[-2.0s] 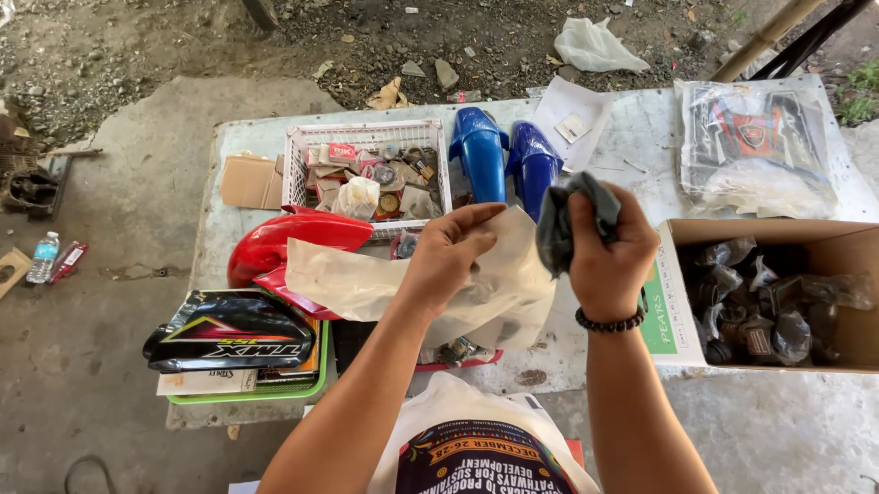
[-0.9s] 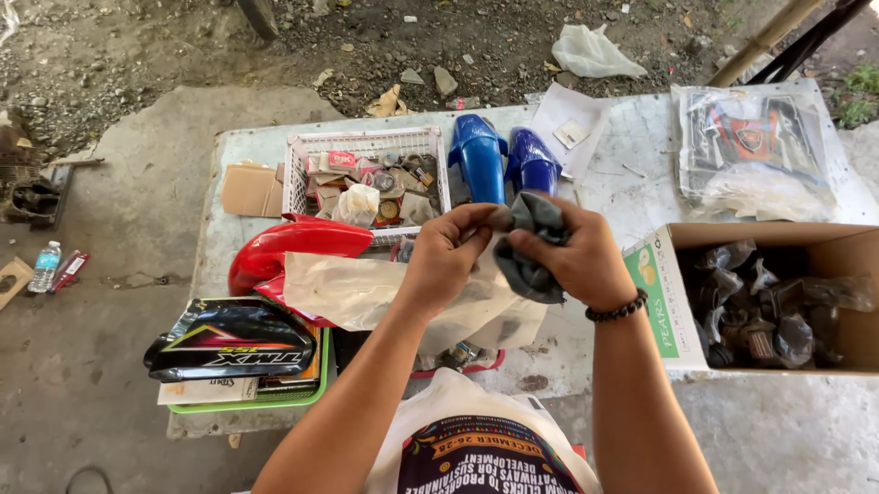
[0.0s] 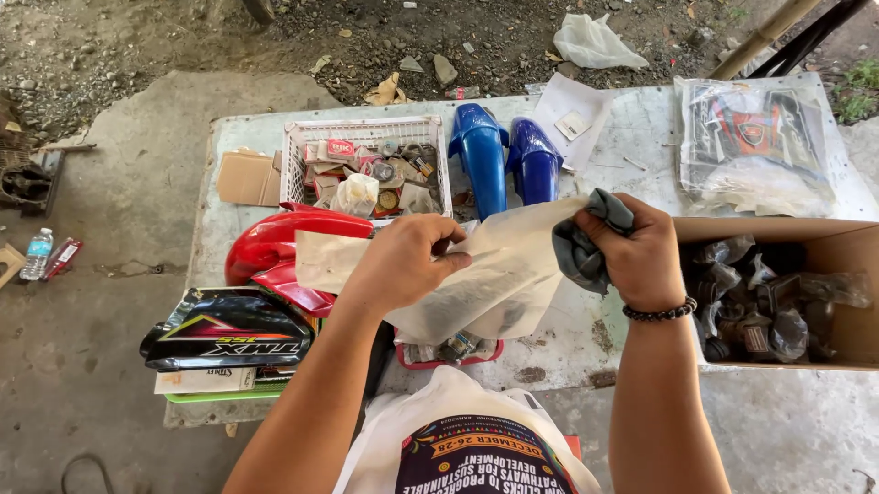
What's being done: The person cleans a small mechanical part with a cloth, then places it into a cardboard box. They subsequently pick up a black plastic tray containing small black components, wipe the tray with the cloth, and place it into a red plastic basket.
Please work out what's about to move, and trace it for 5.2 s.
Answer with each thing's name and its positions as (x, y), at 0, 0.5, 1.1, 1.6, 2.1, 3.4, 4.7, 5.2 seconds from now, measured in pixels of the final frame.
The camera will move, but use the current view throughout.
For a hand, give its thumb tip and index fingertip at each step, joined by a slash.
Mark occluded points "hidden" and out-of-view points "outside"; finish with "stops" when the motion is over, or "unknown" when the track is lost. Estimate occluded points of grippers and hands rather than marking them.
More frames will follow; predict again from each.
translucent plastic bag with a dark part inside: (467, 279) (470, 277) (461, 282) (465, 296) (472, 285) (483, 285) (500, 248) (487, 259)
grey cloth: (588, 242) (611, 239) (557, 232) (556, 213) (553, 226) (580, 250) (487, 275) (537, 237)
left hand: (463, 263)/(462, 251) (459, 253)/(456, 251) (470, 247)/(482, 244) (478, 257)/(504, 246) (476, 256)/(500, 243) (458, 272)/(474, 274) (458, 237)/(470, 237) (451, 230)/(463, 231)
right hand: (573, 212)/(580, 211) (601, 209)/(611, 213) (566, 209)/(586, 201) (557, 193)/(572, 185) (561, 208)/(563, 200) (580, 235)/(571, 219) (467, 266)/(482, 259) (559, 219)/(572, 220)

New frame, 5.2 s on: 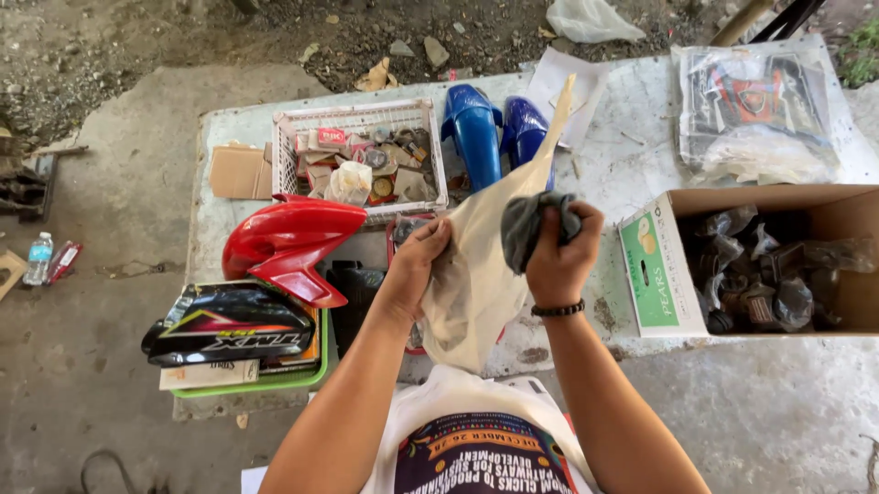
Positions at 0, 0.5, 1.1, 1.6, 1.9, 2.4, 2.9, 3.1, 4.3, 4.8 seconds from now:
translucent plastic bag with a dark part inside: (483, 254) (487, 236) (490, 273) (492, 280) (492, 279) (482, 282) (494, 275) (491, 282) (503, 236) (489, 232)
grey cloth: (533, 229) (521, 255) (530, 246) (499, 269) (521, 260) (517, 259) (509, 262) (522, 261) (458, 292) (482, 257)
left hand: (446, 226)/(459, 227) (449, 202)/(457, 206) (485, 264)/(477, 249) (493, 270)/(484, 274) (459, 293)/(449, 300) (494, 254)/(513, 227) (464, 283)/(465, 263) (457, 282)/(463, 263) (448, 214)/(466, 210) (437, 240)/(453, 244)
right hand: (555, 210)/(567, 210) (518, 235)/(536, 216) (518, 209)/(518, 213) (486, 238)/(482, 234) (509, 216)/(518, 231) (501, 228)/(505, 231) (496, 227)/(501, 234) (506, 220)/(511, 225) (473, 281)/(468, 260) (490, 246)/(493, 236)

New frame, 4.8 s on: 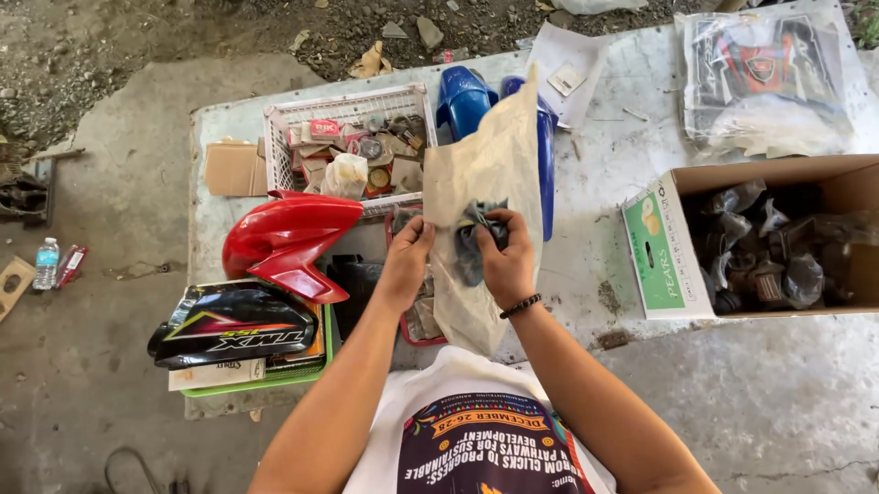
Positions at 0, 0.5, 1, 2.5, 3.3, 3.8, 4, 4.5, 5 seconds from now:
translucent plastic bag with a dark part inside: (483, 213) (494, 214) (501, 209) (474, 216) (477, 197) (471, 199) (476, 193) (467, 196) (468, 201)
grey cloth: (478, 239) (481, 275) (481, 243) (499, 229) (464, 306) (460, 296) (462, 279) (458, 311) (472, 310)
left hand: (430, 224)/(447, 227) (424, 224)/(438, 222) (452, 210)/(459, 224) (435, 215)/(444, 215) (435, 164)/(442, 182) (414, 176)/(426, 183) (434, 161)/(436, 182) (431, 175)/(426, 192) (427, 186)/(425, 189)
right hand: (485, 228)/(488, 217) (496, 251)/(502, 243) (474, 233)/(494, 203) (499, 243)/(502, 229) (468, 312)/(458, 297) (469, 312)/(457, 289) (456, 290)/(442, 273) (462, 304)/(445, 291) (478, 306)/(468, 301)

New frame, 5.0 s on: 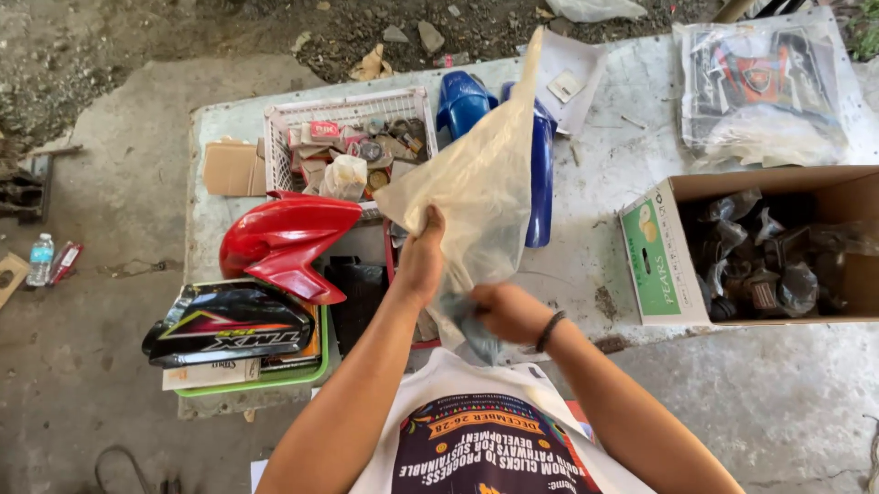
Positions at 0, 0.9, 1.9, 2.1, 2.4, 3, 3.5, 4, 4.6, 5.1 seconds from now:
translucent plastic bag with a dark part inside: (474, 213) (471, 214) (463, 262) (467, 264) (468, 268) (560, 135) (617, 116) (609, 169) (613, 152) (594, 100)
grey cloth: (475, 321) (552, 184) (535, 253) (562, 264) (566, 233) (757, 86) (792, 75) (724, 156) (711, 229) (684, 261)
left hand: (434, 197)/(431, 200) (451, 204)/(451, 197) (396, 237)/(395, 242) (386, 251)/(384, 252) (365, 238)/(372, 232) (500, 56)/(506, 38) (613, 36)/(610, 37) (586, 132)/(583, 129) (566, 177)/(561, 174) (613, 212)/(606, 212)
right hand: (482, 317)/(471, 312) (544, 201)/(572, 164) (552, 260)/(543, 221) (562, 243)/(555, 224) (592, 216)/(575, 194) (821, 43)/(810, 0) (827, 36)/(823, 13) (747, 143)/(736, 124) (729, 223)/(734, 197) (699, 257)/(704, 239)

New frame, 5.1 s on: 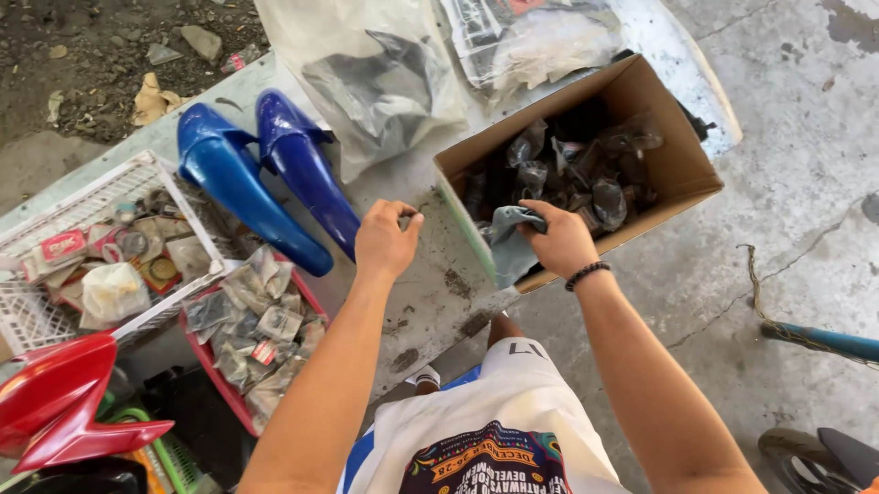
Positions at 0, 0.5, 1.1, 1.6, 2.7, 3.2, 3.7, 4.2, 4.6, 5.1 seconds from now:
grey cloth: (511, 240) (533, 219) (546, 183) (546, 191) (546, 199) (549, 203) (609, 200) (680, 153) (704, 152) (713, 129)
left hand: (418, 220)/(415, 220) (521, 212)/(509, 206) (535, 180)/(518, 166) (539, 188)/(525, 174) (534, 186)/(513, 171) (528, 202)/(513, 188) (587, 192)/(575, 185) (673, 151)/(653, 147) (706, 136)/(679, 137) (703, 121)/(695, 115)
right hand: (522, 231)/(523, 205) (545, 207)/(537, 194) (561, 177)/(560, 172) (555, 183)/(553, 184) (561, 190)/(557, 189) (571, 188)/(563, 188) (604, 196)/(620, 188) (673, 157)/(677, 153) (694, 150)/(692, 157) (702, 132)/(704, 127)

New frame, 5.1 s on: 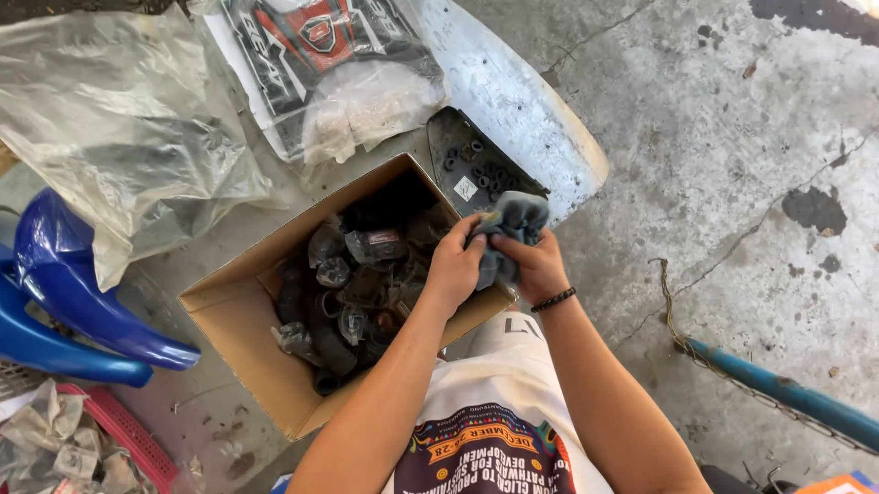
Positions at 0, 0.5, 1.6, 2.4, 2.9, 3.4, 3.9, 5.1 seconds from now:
grey cloth: (505, 233) (507, 197) (504, 181) (551, 153) (499, 249) (394, 328) (337, 371) (288, 426)
black plastic tray with small black rings: (478, 172) (478, 172) (478, 160) (499, 128) (437, 236) (323, 331) (254, 389) (226, 410)
left hand: (483, 233)/(487, 213) (480, 182)/(454, 182) (462, 168)/(433, 190) (477, 153)/(443, 148) (415, 280)/(382, 254) (305, 374)/(278, 353) (205, 437)/(203, 411) (201, 427)/(197, 409)
right hand: (493, 239)/(501, 226) (518, 193)/(518, 173) (513, 167)/(504, 147) (575, 138)/(539, 118) (515, 234)/(482, 217) (402, 314)/(373, 292) (337, 361)/(327, 338) (276, 428)/(291, 410)

